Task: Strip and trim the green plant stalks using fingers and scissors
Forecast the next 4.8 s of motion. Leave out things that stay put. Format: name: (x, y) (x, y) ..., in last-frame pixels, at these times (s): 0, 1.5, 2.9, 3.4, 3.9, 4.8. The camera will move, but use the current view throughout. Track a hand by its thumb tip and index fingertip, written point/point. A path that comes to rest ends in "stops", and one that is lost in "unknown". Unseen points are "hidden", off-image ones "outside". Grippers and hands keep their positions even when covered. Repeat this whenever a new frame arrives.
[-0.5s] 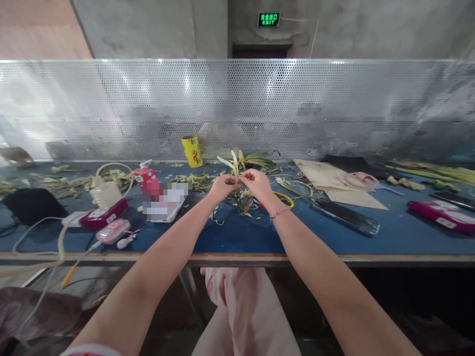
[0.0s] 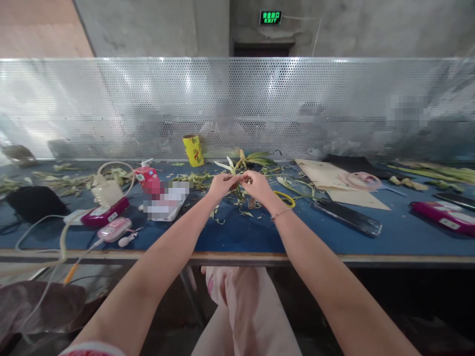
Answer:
left hand: (240, 175)/(238, 183) (241, 177)/(241, 180) (239, 178)/(234, 176) (239, 178)/(234, 176) (241, 179)/(237, 178) (238, 187)/(242, 181)

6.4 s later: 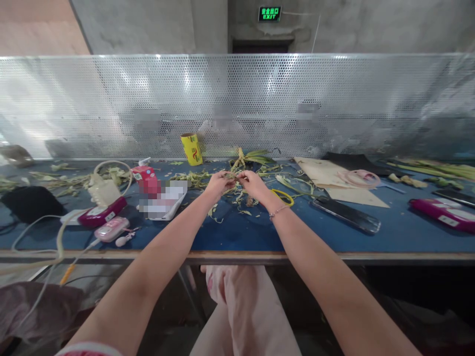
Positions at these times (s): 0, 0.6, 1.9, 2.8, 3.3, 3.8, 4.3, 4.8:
green leafy plant stalk: (232, 177) (232, 177) (232, 179) (236, 177) (240, 177) (240, 175) (242, 177) (243, 177)
left hand: (238, 179)/(235, 176) (238, 181)/(235, 176) (229, 179)/(231, 174) (231, 183)/(233, 177) (234, 182)/(231, 177) (239, 178)/(237, 178) (239, 180)/(233, 187) (245, 182)/(237, 190)

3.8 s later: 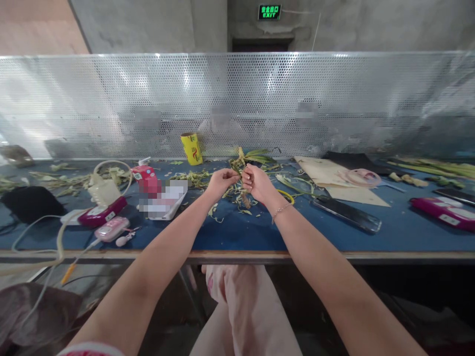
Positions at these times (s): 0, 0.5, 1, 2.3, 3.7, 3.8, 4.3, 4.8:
green leafy plant stalk: (240, 174) (242, 176) (244, 177) (232, 171) (225, 177) (226, 178) (231, 174) (228, 172)
left hand: (240, 178)/(238, 177) (240, 180)/(233, 187) (245, 182)/(237, 189) (231, 169)/(226, 179) (223, 169)/(220, 175) (225, 169)/(221, 175) (231, 168)/(231, 173) (227, 163)/(227, 168)
right hand: (245, 165)/(251, 174) (244, 162)/(256, 174) (245, 169)/(260, 174) (235, 171)/(233, 180) (228, 180)/(230, 186) (229, 180)/(232, 187) (235, 169)/(236, 174) (231, 170)/(236, 176)

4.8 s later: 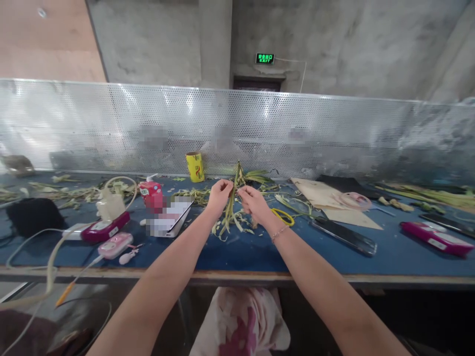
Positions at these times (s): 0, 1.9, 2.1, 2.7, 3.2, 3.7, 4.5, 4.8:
green leafy plant stalk: (234, 191) (234, 198) (235, 197) (242, 198) (241, 198) (240, 199) (243, 199) (244, 201)
left hand: (233, 183)/(232, 187) (233, 196)/(233, 199) (235, 195)/(235, 197) (237, 196)/(238, 197) (236, 194)/(237, 194) (238, 194)/(240, 193) (241, 197)/(243, 197) (244, 198)/(244, 198)
right hand: (238, 189)/(242, 195) (237, 202)/(239, 206) (238, 201)/(241, 206) (245, 194)/(244, 194) (243, 196)/(242, 195) (243, 194)/(243, 194) stops

